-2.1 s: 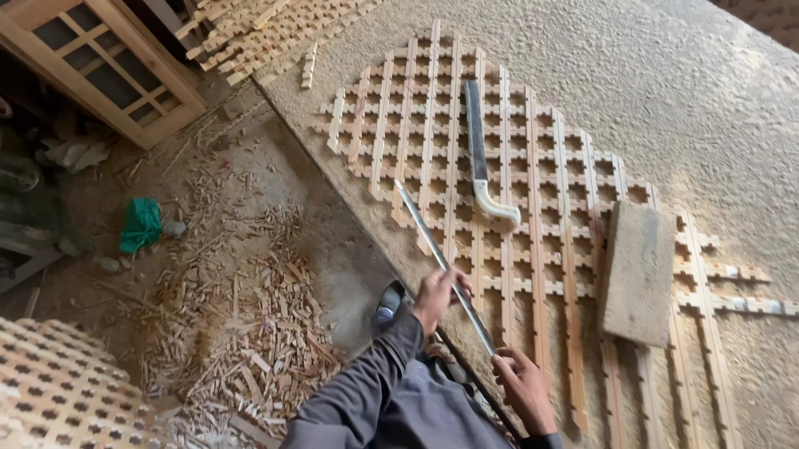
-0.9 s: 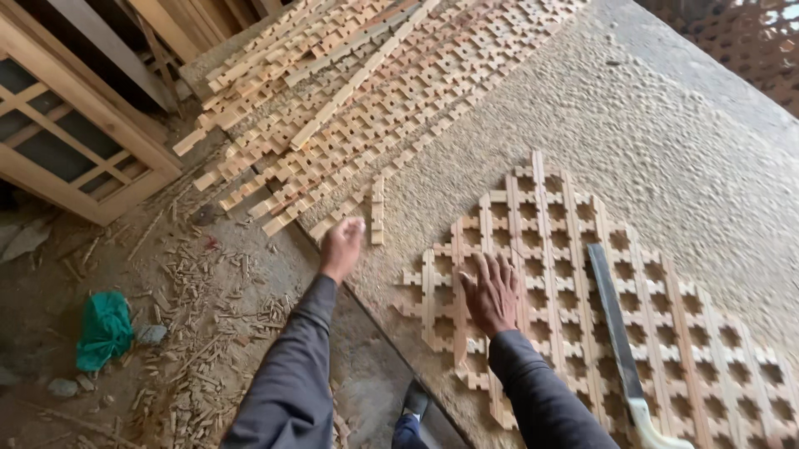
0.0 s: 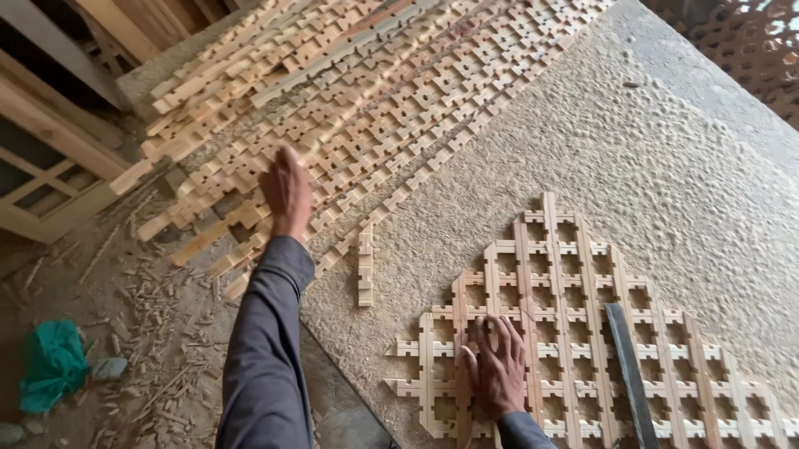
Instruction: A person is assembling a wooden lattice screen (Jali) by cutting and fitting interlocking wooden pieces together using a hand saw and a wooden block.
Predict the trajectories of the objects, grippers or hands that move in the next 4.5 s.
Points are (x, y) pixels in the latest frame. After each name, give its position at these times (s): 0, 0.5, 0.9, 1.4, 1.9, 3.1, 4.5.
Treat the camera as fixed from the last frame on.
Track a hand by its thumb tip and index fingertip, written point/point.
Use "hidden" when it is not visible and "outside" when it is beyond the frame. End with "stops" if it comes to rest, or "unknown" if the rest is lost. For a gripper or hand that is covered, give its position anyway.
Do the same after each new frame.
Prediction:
long grey-green notched strip: (347, 51) (347, 51) (347, 51) (347, 51) (363, 31) (385, 33) hidden
left hand: (296, 163)/(295, 159) (279, 168)/(268, 155) (267, 145)/(257, 138) (293, 84)/(267, 66) (295, 67)/(283, 99) (322, 123)/(310, 125) (338, 254)/(337, 278)

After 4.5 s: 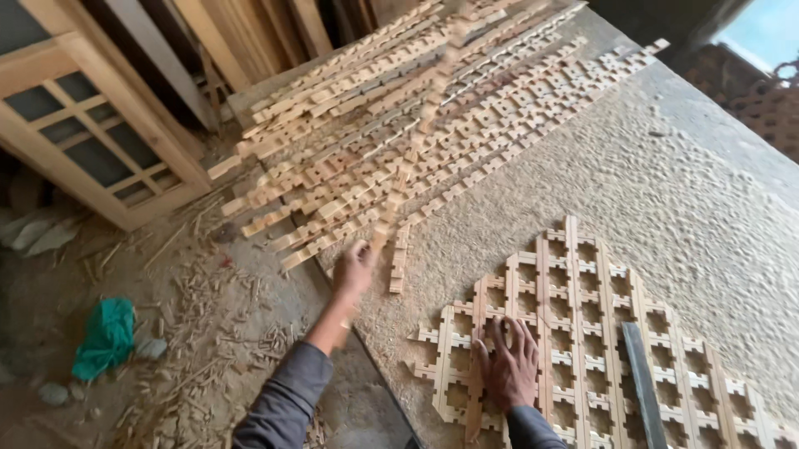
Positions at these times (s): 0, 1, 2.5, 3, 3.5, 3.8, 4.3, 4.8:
grey notched wooden strip: (392, 70) (392, 70) (403, 56) (532, 226) outside outside outside outside
pinkish notched wooden strip: (409, 162) (473, 189) (473, 189) (473, 189) (473, 189) hidden hidden hidden
left hand: (378, 238)/(374, 261) (327, 123)/(321, 104) (323, 78)/(323, 83) (348, 228)/(344, 227) unknown
right hand: (476, 344)/(492, 317) (477, 348)/(497, 324) (480, 334)/(497, 313) (499, 343)/(512, 322) outside outside outside outside

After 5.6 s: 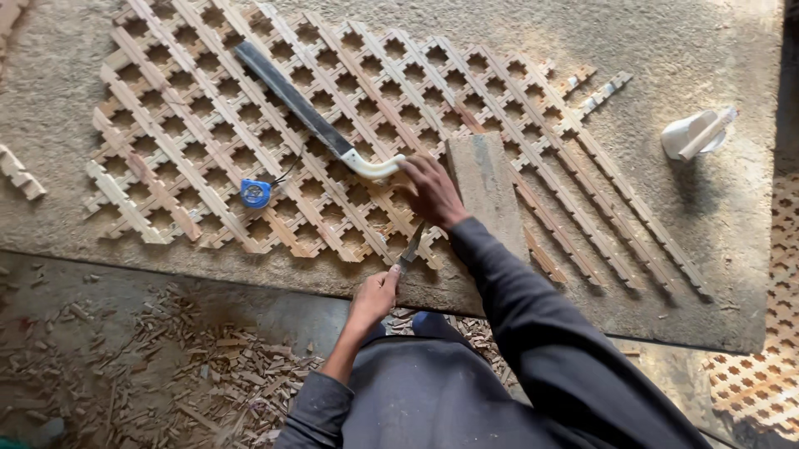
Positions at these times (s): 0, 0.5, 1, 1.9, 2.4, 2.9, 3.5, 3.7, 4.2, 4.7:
hand saw with white handle: (318, 127) (324, 115) (718, 227) (508, 287) (511, 278) (505, 308) (491, 327) (512, 225) stops
grey notched wooden strip: (404, 259) (389, 267) (310, 129) (438, 142) (438, 161) (444, 153) stops
left hand: (397, 266)/(398, 295) (381, 271)/(384, 299) outside/(279, 1) (473, 164)/(442, 141) (480, 212)/(477, 187) (472, 212)/(481, 184) stops
right hand: (397, 188)/(398, 165) (393, 163)/(387, 146) (629, 270)/(649, 246) (493, 347)/(504, 321) (498, 337)/(507, 310) (504, 381)/(507, 354) (494, 401)/(493, 374) (508, 313)/(512, 287) (500, 317)/(504, 292) (504, 315)/(506, 291)

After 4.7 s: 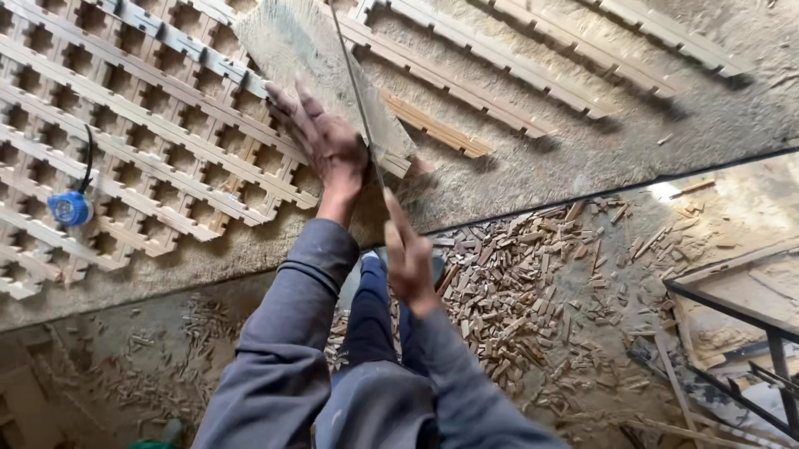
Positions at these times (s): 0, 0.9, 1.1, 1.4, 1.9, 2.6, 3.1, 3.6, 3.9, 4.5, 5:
hand saw with white handle: (365, 125) (380, 187) (367, 139) (381, 185) (392, 234) (453, 269) (292, 52) stops
grey notched wooden strip: (222, 67) (225, 78) (222, 67) (227, 77) (227, 78) (208, 51) (133, 76) (218, 160) (476, 144) outside outside
left hand: (317, 126)/(290, 82) (349, 145)/(344, 134) (315, 123)/(283, 87) (319, 125)/(290, 87) (322, 127)/(295, 84) (329, 132)/(288, 86) (200, 223)/(197, 201) (188, 199)/(180, 168) (364, 159)/(381, 116) (429, 144)/(387, 86) (397, 179)/(353, 134)
right hand: (396, 243)/(392, 210) (406, 283)/(407, 253) (395, 255)/(396, 226) (403, 289)/(403, 261) (412, 325)/(413, 292) (464, 384)/(466, 348) (334, 123)/(321, 98) (500, 236)/(521, 240) (663, 176)/(677, 102) outside outside

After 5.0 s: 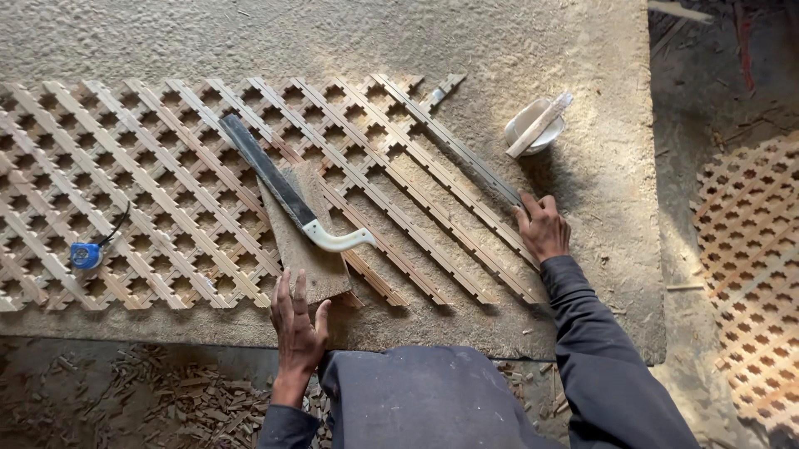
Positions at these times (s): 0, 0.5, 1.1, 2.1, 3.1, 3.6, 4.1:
grey notched wooden strip: (452, 143) (459, 154) (459, 154) (453, 143) (237, 198) (116, 165) (117, 183)
left hand: (325, 304)/(299, 271) (315, 270)/(268, 252) (324, 262)/(279, 243) (326, 261)/(279, 242) (289, 362)/(243, 359) (160, 368)/(126, 369) outside
right hand: (515, 211)/(521, 193) (627, 245)/(630, 232) (593, 244)/(594, 235) (523, 212)/(533, 202) (302, 288)/(304, 286) (172, 243)/(188, 240) (197, 258)/(199, 217)

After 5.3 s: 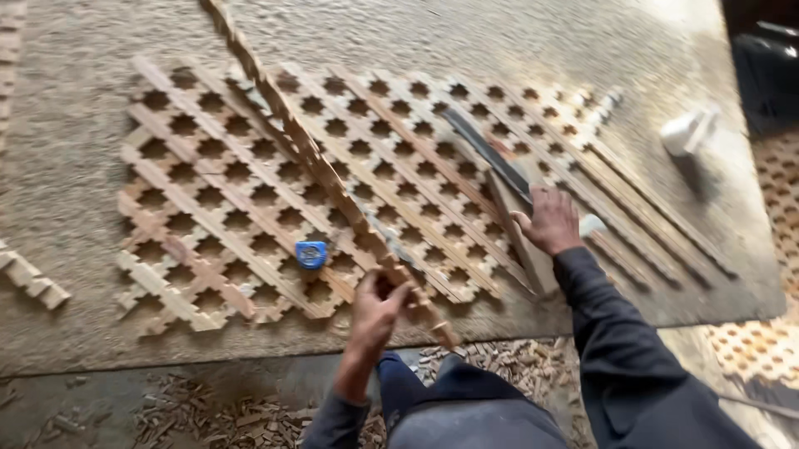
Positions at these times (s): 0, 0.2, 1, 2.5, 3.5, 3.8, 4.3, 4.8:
hand saw with white handle: (509, 175) (519, 183) (655, 326) (573, 315) (562, 300) (612, 229) (574, 211) (577, 215)
pinkish notched wooden strip: (325, 172) (393, 186) (461, 180) (473, 189) (455, 166) (469, 177) (450, 176) (643, 286)
left hand: (410, 283)/(401, 271) (494, 265)/(478, 261) (544, 229)/(516, 215) (520, 240)/(530, 208) (515, 254)/(525, 240) (525, 237)/(523, 204) (499, 275)/(485, 256) (512, 247)/(532, 230)
right hand: (510, 215)/(525, 185) (534, 221)/(544, 202) (647, 378)/(634, 342) (592, 387)/(577, 360) (580, 386)/(563, 362) (603, 286)/(602, 261) (574, 256)/(576, 237) (729, 335)/(722, 298)

